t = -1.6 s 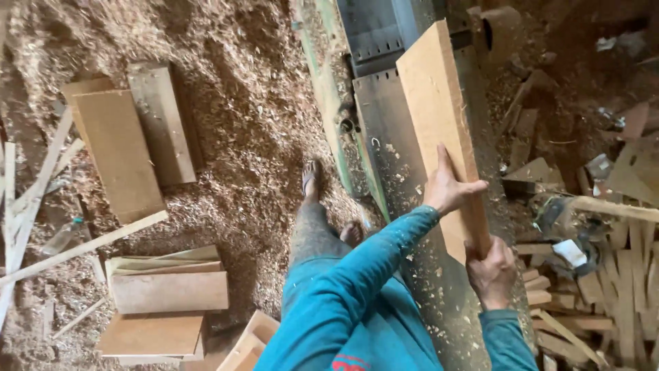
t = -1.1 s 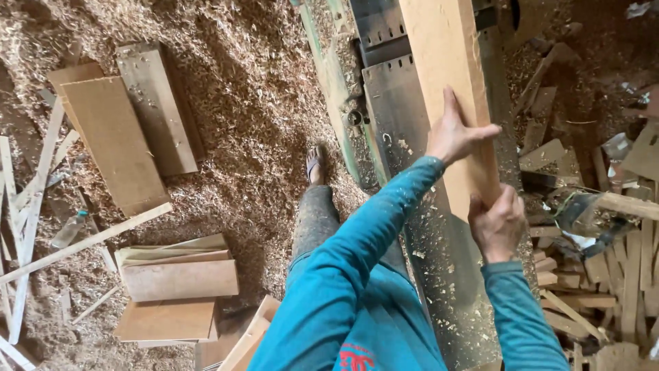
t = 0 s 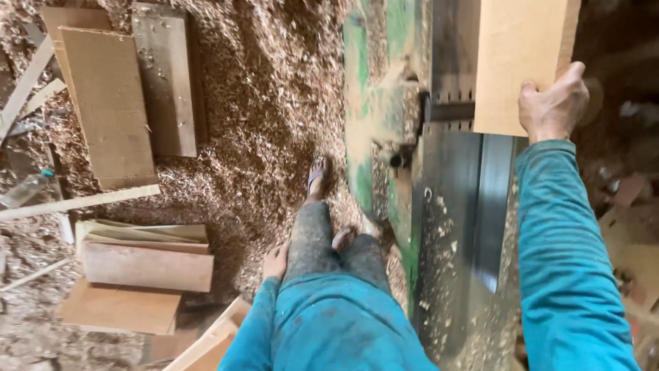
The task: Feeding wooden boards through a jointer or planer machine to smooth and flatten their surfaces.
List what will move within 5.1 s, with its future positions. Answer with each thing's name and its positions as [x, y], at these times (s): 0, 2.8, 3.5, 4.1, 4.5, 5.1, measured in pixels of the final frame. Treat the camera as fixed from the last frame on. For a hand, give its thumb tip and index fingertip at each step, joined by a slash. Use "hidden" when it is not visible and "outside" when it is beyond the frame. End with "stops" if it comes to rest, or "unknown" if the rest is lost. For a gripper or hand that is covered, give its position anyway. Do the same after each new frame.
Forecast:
light tan wooden board: [523, 46] [131, 282] stops
pale yellow board with one dark face: [165, 80] [151, 126] [245, 194] [495, 287] [501, 261] outside
left hand: [288, 242]/[288, 247] [170, 145]/[183, 151] [252, 283]/[261, 268] outside/[492, 292] [547, 350]/[496, 267] outside
right hand: [535, 82]/[559, 79] [307, 273]/[331, 279] [281, 253]/[292, 244] [503, 334]/[512, 328] [504, 317]/[510, 311] unknown

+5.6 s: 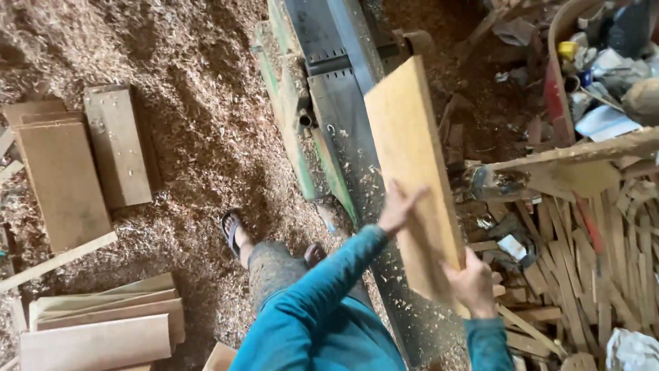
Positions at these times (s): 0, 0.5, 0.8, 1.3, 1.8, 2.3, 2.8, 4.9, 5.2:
pale yellow board with one dark face: [415, 180] [402, 148] [389, 113] [372, 64] [374, 51] [359, 4] [260, 19] [67, 348] [67, 348]
pinkish-tan wooden board: [118, 147] [118, 147] [118, 147] [118, 147] [118, 147] [118, 147] [118, 147] [129, 164] [136, 163]
left hand: [424, 182]/[386, 171] [443, 177]/[397, 154] [433, 137]/[388, 120] [405, 62]/[365, 62] [340, 155]/[342, 152] [261, 196]/[261, 196] [249, 124]/[249, 121] [148, 186]/[157, 195] [177, 203]/[184, 210]
right hand: [435, 264]/[460, 246] [440, 232]/[450, 224] [423, 196]/[437, 195] [403, 139]/[423, 137] [393, 89]/[409, 84] [375, 16]/[391, 8] [329, 72]/[331, 81] [224, 245]/[246, 247] [171, 178]/[181, 181]

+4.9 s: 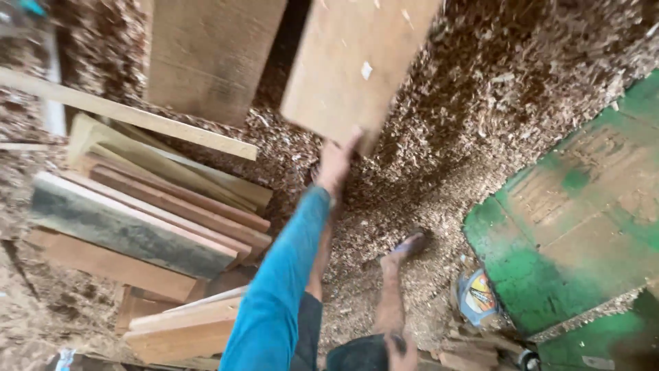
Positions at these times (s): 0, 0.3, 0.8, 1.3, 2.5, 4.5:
pinkish-tan wooden board: [360, 57] [410, 149] outside outside outside outside
left hand: [359, 131]/[347, 130] [410, 273]/[398, 262] outside outside outside outside
right hand: [392, 311]/[402, 310] [419, 193]/[416, 186] outside outside outside outside

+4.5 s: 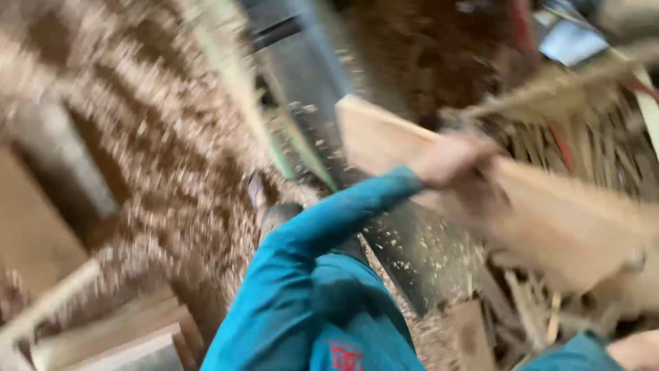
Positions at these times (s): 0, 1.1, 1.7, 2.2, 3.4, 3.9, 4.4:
pinkish-tan wooden board: [494, 201] [421, 134] [406, 199] [385, 156] [327, 54] [311, 17] outside
left hand: [484, 172]/[493, 157] [399, 165]/[384, 145] [433, 223]/[439, 222] [445, 178]/[385, 161] [344, 27]/[304, 22] unknown
right hand: [624, 289]/[607, 298] [428, 236]/[430, 224] [489, 308]/[477, 279] [432, 221]/[442, 216] [354, 95]/[371, 81] [324, 29]/[337, 13] outside

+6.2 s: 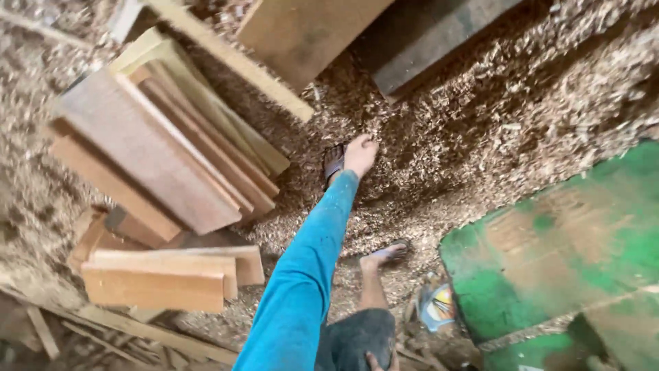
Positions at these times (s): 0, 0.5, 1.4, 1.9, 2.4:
gray-stained yellowish board: [438, 36] [415, 48] [418, 130] [467, 365] outside
left hand: [373, 143]/[369, 134] [392, 96]/[377, 91] [373, 243]/[377, 245] [405, 274]/[406, 267] outside

